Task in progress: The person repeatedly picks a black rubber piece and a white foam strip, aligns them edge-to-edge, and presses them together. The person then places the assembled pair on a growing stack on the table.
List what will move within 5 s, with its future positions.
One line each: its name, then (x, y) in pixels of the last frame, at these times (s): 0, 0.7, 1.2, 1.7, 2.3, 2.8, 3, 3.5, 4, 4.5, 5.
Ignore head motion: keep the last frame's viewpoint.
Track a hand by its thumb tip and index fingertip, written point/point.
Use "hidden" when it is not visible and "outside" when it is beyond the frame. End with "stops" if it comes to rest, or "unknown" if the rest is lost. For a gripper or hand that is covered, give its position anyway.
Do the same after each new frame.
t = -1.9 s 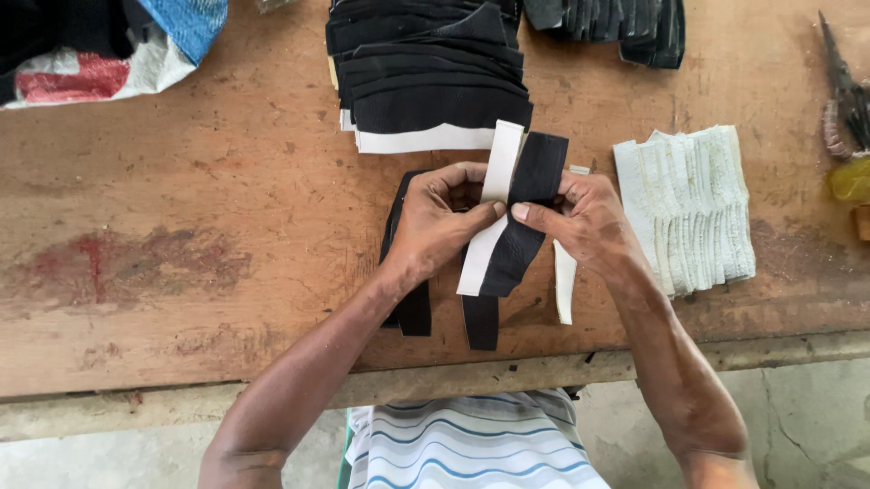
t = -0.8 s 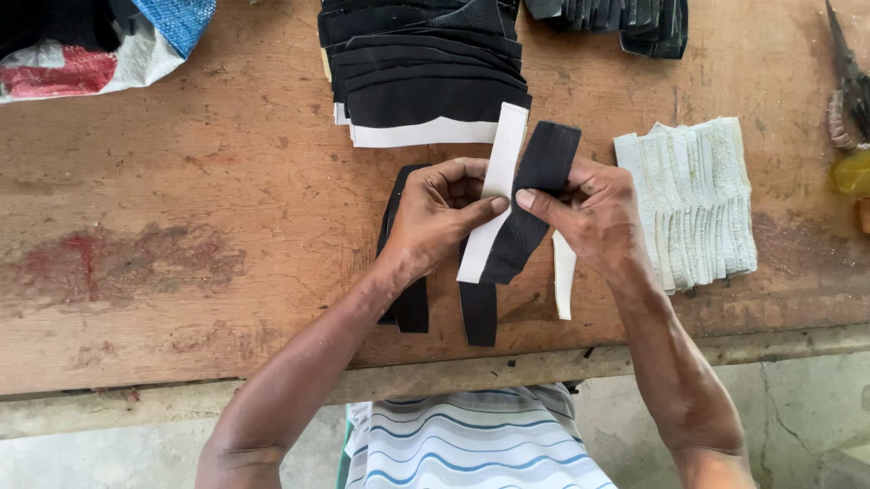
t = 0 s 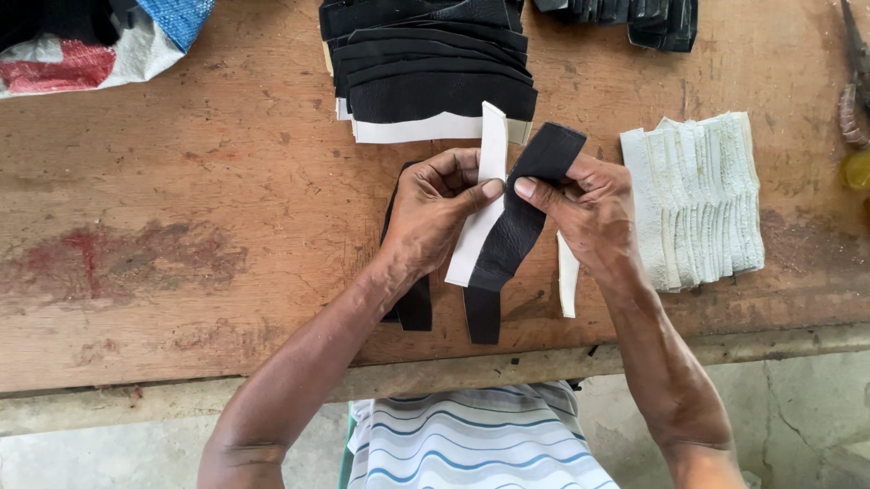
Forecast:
black rubber piece: (525, 208) (522, 215) (524, 218) (519, 231) (515, 229) (517, 233) (516, 234) (522, 234) (515, 235) (515, 241) (518, 245)
white foam strip: (485, 198) (487, 207) (490, 211) (487, 228) (481, 222) (483, 232) (482, 233) (486, 230) (482, 229) (480, 238) (483, 244)

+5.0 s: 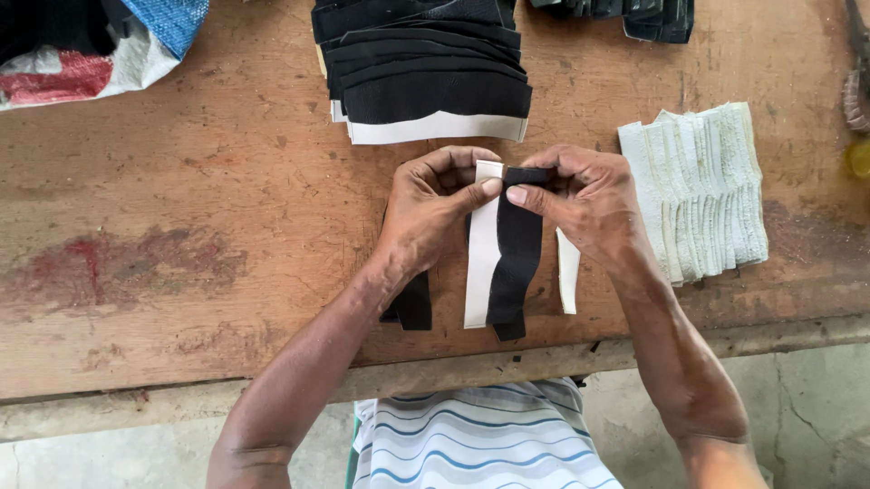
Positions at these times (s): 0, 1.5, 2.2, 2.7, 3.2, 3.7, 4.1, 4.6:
black rubber piece: (518, 243) (520, 243) (463, 142) (436, 110) (440, 93) stops
white foam strip: (483, 243) (485, 246) (449, 189) (432, 136) (443, 122) stops
black rubber piece: (510, 330) (510, 330) (510, 330) (510, 330) (510, 330) (497, 264) (509, 228) (499, 208)
white foam strip: (568, 253) (568, 253) (568, 253) (568, 253) (568, 253) (568, 253) (578, 237) (581, 234)
left hand: (497, 188)/(494, 160) (496, 182)/(500, 167) (380, 149)/(393, 134) (393, 129)/(399, 120) (422, 179)/(419, 141) (479, 231)/(506, 188) (500, 218)/(504, 197) (497, 217)/(498, 160)
right hand: (512, 195)/(517, 174) (516, 185)/(514, 177) (492, 190)/(496, 162) (460, 127)/(443, 81) (492, 135)/(497, 101) (573, 205)/(598, 154) (555, 218)/(596, 174) (559, 239)/(581, 198)

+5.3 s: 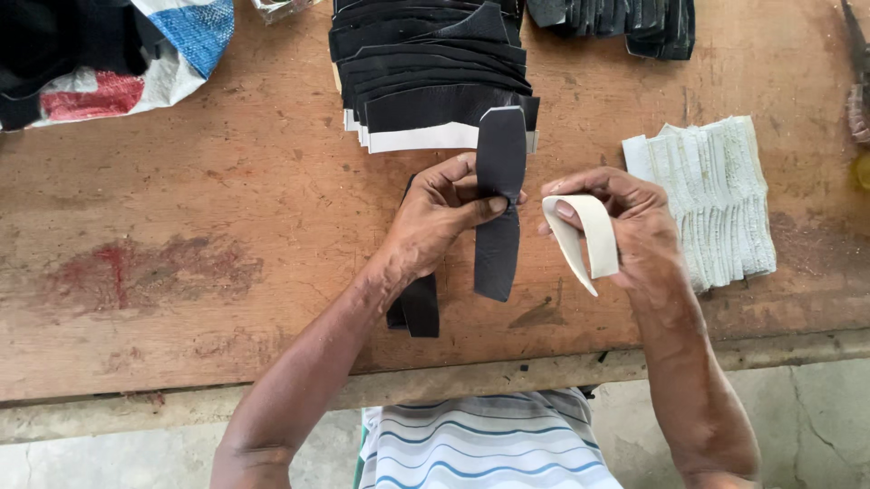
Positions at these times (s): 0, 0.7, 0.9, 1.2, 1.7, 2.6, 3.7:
white foam strip: (576, 213) (555, 222) (556, 210) (575, 208) (547, 199) (538, 197) (538, 199)
left hand: (505, 206)/(510, 175) (503, 200)/(511, 177) (503, 201)/(510, 174) (506, 208)/(510, 178) (508, 215)/(512, 172) (515, 222)/(520, 182) (513, 226)/(513, 183)
right hand: (564, 207)/(562, 187) (556, 214)/(550, 199) (559, 209)/(554, 193) (557, 209)/(555, 187) (547, 215)/(551, 192) (543, 214)/(553, 196) (535, 215)/(538, 196)

